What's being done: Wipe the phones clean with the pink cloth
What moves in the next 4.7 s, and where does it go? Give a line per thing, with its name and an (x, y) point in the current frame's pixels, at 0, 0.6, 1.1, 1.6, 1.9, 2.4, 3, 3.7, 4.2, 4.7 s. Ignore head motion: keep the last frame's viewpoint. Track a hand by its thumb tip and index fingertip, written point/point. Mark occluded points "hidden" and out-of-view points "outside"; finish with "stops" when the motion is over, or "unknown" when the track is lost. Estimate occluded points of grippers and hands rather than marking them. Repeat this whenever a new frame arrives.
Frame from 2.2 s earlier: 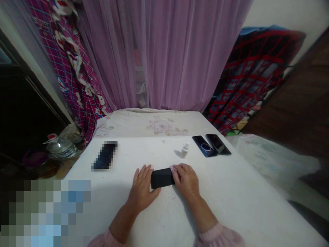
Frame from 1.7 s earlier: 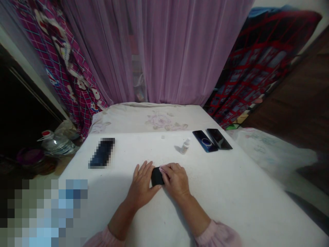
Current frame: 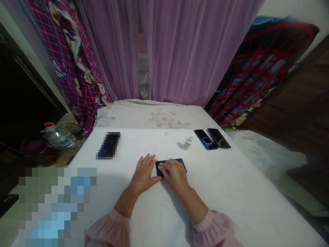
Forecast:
black smartphone: (171, 167) (171, 167) (170, 168) (171, 167) (170, 166) (170, 167) (175, 172) (172, 175) (176, 175) (177, 175)
small pink cloth: (161, 167) (162, 170) (184, 169) (183, 169) (181, 159) (183, 167) (189, 171) (172, 167) (186, 168) (168, 167)
left hand: (158, 177)/(158, 163) (159, 177)/(158, 163) (159, 177)/(158, 163) (162, 174)/(158, 159) (162, 174)/(159, 160) (162, 173)/(158, 159) (166, 181)/(162, 164) (163, 181)/(163, 166) stops
right hand: (161, 167)/(159, 168) (162, 170)/(159, 171) (184, 169)/(181, 168) (184, 170)/(181, 169) (181, 159)/(178, 159) (184, 167)/(181, 166) (189, 172)/(186, 171) (171, 167)/(169, 167) (186, 168)/(183, 167) (168, 166)/(165, 166)

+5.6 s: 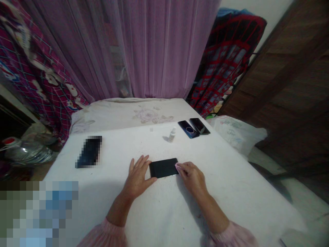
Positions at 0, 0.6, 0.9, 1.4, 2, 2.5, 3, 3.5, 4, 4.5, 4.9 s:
black smartphone: (164, 168) (165, 167) (166, 166) (165, 167) (166, 168) (163, 168) (155, 170) stops
small pink cloth: (178, 166) (177, 167) (156, 172) (175, 168) (153, 165) (157, 162) (161, 172) (163, 157) (167, 158) (162, 156) (171, 165)
left hand: (153, 177)/(151, 163) (155, 177)/(152, 163) (155, 177)/(152, 163) (156, 177)/(152, 164) (154, 178)/(152, 164) (154, 177)/(151, 163) (146, 165)/(148, 166) (160, 178)/(154, 160) (158, 178)/(154, 161) (157, 179)/(155, 162) (149, 171)/(144, 160)
right hand: (178, 167)/(175, 166) (178, 169)/(175, 167) (156, 174)/(154, 174) (175, 169)/(172, 169) (154, 166)/(152, 166) (157, 161)/(155, 160) (163, 171)/(159, 171) (162, 155)/(159, 155) (167, 157)/(163, 157) (161, 156)/(159, 155) (169, 164)/(166, 165)

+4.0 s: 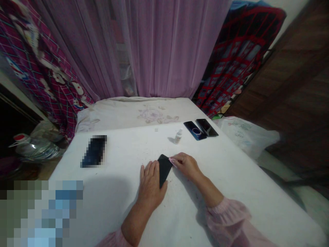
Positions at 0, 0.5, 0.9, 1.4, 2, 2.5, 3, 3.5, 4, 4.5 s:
black smartphone: (163, 170) (165, 173) (162, 172) (161, 174) (165, 174) (166, 173) (160, 168) (170, 178) (171, 176) (174, 177)
small pink cloth: (172, 160) (167, 157) (176, 167) (153, 160) (164, 165) (182, 170) (191, 173) (182, 170) (171, 164) (202, 171)
left hand: (163, 181)/(158, 163) (162, 181)/(160, 163) (154, 173)/(148, 161) (154, 174)/(148, 161) (157, 174)/(152, 161) (157, 174)/(151, 161) (158, 176)/(152, 159) (165, 187)/(164, 171) (167, 185)/(162, 164) (172, 184)/(168, 164)
right hand: (172, 159)/(168, 159) (166, 157)/(164, 157) (175, 166)/(171, 167) (151, 160)/(148, 160) (162, 163)/(159, 164) (180, 169)/(177, 170) (192, 170)/(187, 167) (182, 166)/(177, 165) (169, 163)/(166, 164) (201, 170)/(196, 170)

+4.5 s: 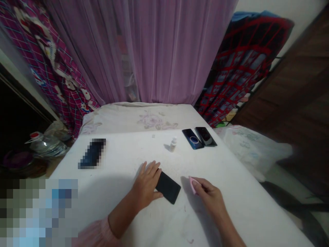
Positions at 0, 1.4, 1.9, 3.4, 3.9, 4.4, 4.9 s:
black smartphone: (166, 186) (160, 180) (159, 182) (161, 181) stops
small pink cloth: (193, 183) (170, 170) (162, 171) (152, 182) (172, 172) (164, 188) (154, 182)
left hand: (163, 193)/(162, 171) (152, 192)/(150, 176) (152, 193)/(150, 177) stops
right hand: (192, 182)/(189, 181) (170, 169)/(167, 169) (163, 173)/(159, 172) (153, 183)/(149, 183) (172, 172)/(168, 172) (165, 190)/(161, 190) (156, 184)/(151, 184)

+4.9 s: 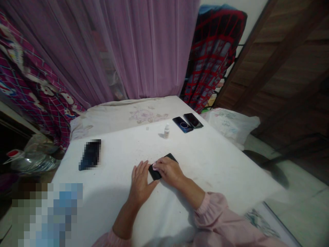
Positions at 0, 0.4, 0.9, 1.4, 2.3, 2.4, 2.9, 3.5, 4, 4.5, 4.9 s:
small pink cloth: (155, 167) (173, 157) (161, 169) (156, 165) (164, 168) (171, 160) (172, 163) (171, 157) (171, 156) (173, 161) (175, 167)
left hand: (154, 179)/(150, 165) (153, 179)/(151, 165) (154, 178)/(151, 164) (153, 178)/(151, 164) (152, 178)/(150, 163) (149, 176)/(148, 161) (157, 172)/(155, 158) (158, 171)/(158, 160) stops
right hand: (157, 168)/(153, 169) (174, 158)/(170, 159) (163, 170)/(159, 172) (157, 165)/(153, 166) (165, 169)/(161, 171) (172, 161)/(168, 161) (173, 164)/(169, 165) (172, 159)/(168, 159) (172, 157)/(168, 157) (173, 162)/(169, 162) (176, 168)/(170, 167)

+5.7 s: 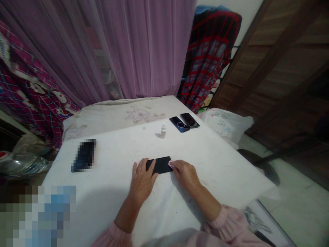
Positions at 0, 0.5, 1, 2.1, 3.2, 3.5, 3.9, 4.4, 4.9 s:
small pink cloth: (171, 164) (171, 162) (169, 158) (168, 153) (163, 170) (167, 154) (164, 170) (177, 148) (181, 146)
left hand: (154, 171)/(154, 160) (155, 172)/(154, 161) (154, 171)/(154, 160) (153, 178)/(152, 164) (157, 179)/(157, 166) (156, 178)/(157, 165) (157, 177)/(157, 166) (149, 170)/(157, 165) (161, 159)/(169, 162)
right hand: (172, 165)/(167, 164) (173, 164)/(169, 163) (170, 158)/(167, 157) (169, 153)/(165, 153) (164, 173)/(158, 173) (168, 155)/(164, 154) (165, 172)/(160, 172) (175, 147)/(173, 146) (183, 144)/(181, 142)

